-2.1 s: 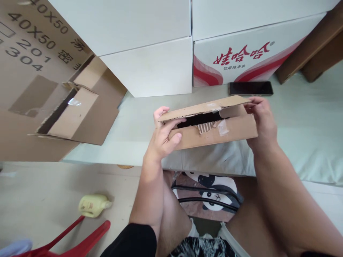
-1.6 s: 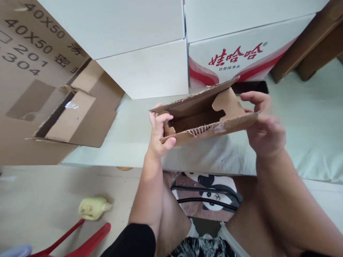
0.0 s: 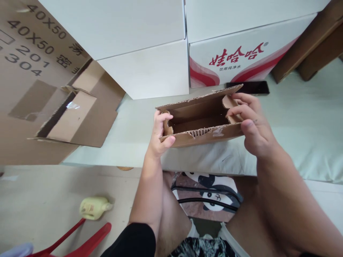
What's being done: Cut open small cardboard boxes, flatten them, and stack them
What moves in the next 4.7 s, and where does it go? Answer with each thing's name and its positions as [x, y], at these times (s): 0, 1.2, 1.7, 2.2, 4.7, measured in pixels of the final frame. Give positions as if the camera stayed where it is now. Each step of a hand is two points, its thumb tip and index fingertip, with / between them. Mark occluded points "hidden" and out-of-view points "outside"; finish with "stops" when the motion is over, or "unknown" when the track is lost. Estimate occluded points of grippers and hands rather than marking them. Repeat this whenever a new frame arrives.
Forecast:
small brown cardboard box with torn flap: [200, 119] [205, 116] [205, 116] [201, 112] [204, 94]
left hand: [173, 141]/[171, 118] [174, 141]/[170, 116] [176, 141]/[171, 115] [170, 142]/[161, 117] [149, 115]/[149, 108]
right hand: [242, 122]/[226, 123] [243, 116]/[238, 100] [245, 114]/[237, 100] [237, 118]/[236, 94] [232, 115]/[235, 104]

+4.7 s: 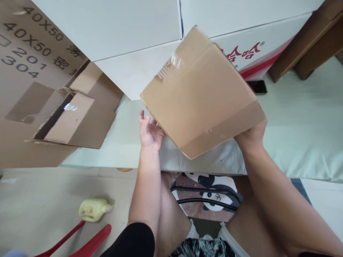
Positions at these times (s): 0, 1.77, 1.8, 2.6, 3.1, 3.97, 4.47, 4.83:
small brown cardboard box with torn flap: [201, 94] [207, 85] [209, 85] [208, 93] [203, 74] outside outside outside
left hand: [147, 116]/[147, 109] [181, 142]/[163, 105] [181, 142]/[165, 106] [158, 116]/[157, 115] [164, 114]/[160, 112] [224, 114]/[208, 107] outside outside
right hand: [229, 115]/[233, 104] [231, 109]/[230, 108] [233, 108]/[231, 106] [241, 111]/[231, 111] [223, 117]/[219, 112] outside/[311, 95] outside/[328, 101] [339, 101]/[337, 92]

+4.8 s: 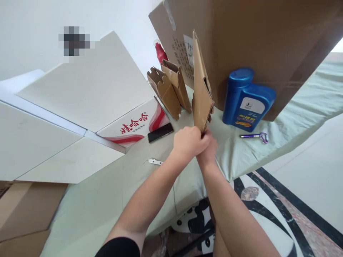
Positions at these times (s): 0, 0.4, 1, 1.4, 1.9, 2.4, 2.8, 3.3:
small brown cardboard box with torn flap: [202, 89] [180, 83] [182, 78] [183, 75] [192, 87] [192, 87] hidden hidden
left hand: [206, 132]/[198, 143] [190, 105]/[189, 115] unknown
right hand: [195, 135]/[196, 127] [188, 136]/[188, 125] [187, 135]/[186, 128] [188, 135]/[186, 132] [172, 145]/[168, 146] [143, 174]/[143, 169] [128, 207]/[130, 200] outside

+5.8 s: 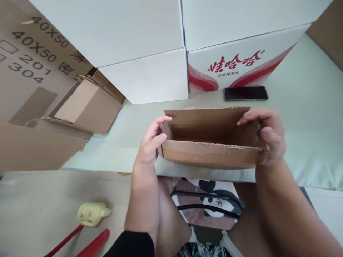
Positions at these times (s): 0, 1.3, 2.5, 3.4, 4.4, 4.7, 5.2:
small brown cardboard box with clear tape: [212, 138] [204, 135] [196, 139] [199, 127] [202, 125] [192, 127] [190, 128]
white utility knife: [244, 131] [244, 131] [244, 131] [244, 131] [244, 131] [244, 131] [233, 125]
right hand: [263, 129]/[246, 125] [238, 138]/[232, 125] [211, 170]/[206, 140] [213, 164]/[204, 133] [216, 136]/[211, 118] [208, 139]/[201, 121] [233, 130]/[236, 125]

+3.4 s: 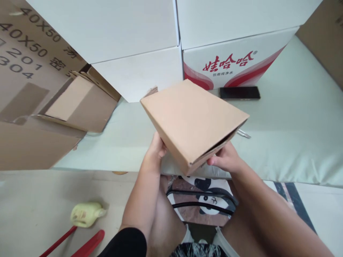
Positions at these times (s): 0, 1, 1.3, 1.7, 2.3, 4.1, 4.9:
small brown cardboard box with clear tape: [193, 125] [196, 123] [187, 125] [184, 126] [191, 128] [194, 130] [201, 128]
white utility knife: [243, 133] [243, 133] [243, 133] [228, 124] [265, 119] [227, 136] [225, 127]
right hand: [206, 161]/[198, 131] [210, 134]/[206, 117] [202, 136]/[195, 119] [228, 128]/[231, 124] [242, 105]/[242, 113] [244, 111]/[236, 121] [229, 124]/[229, 127]

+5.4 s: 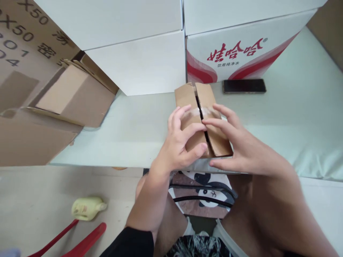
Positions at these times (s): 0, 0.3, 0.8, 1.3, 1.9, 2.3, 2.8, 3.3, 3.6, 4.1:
small brown cardboard box with clear tape: [203, 120] [197, 117] [199, 113] [198, 122] [199, 126] [197, 131] stops
left hand: [209, 148]/[206, 131] [197, 140]/[188, 135] [196, 135]/[198, 135] [198, 146]/[201, 151] [184, 146]/[190, 143] [150, 123]/[157, 124] [132, 124]/[167, 125] [158, 137]/[175, 135] [157, 134]/[175, 137] [156, 133]/[174, 133]
right hand: [207, 156]/[203, 122] [224, 128]/[223, 118] [240, 111]/[252, 118] [220, 143]/[210, 137] [215, 143]/[222, 149] [213, 144]/[218, 150] [221, 143]/[225, 153] [228, 136]/[233, 149] [228, 136]/[234, 149] [228, 137]/[231, 149]

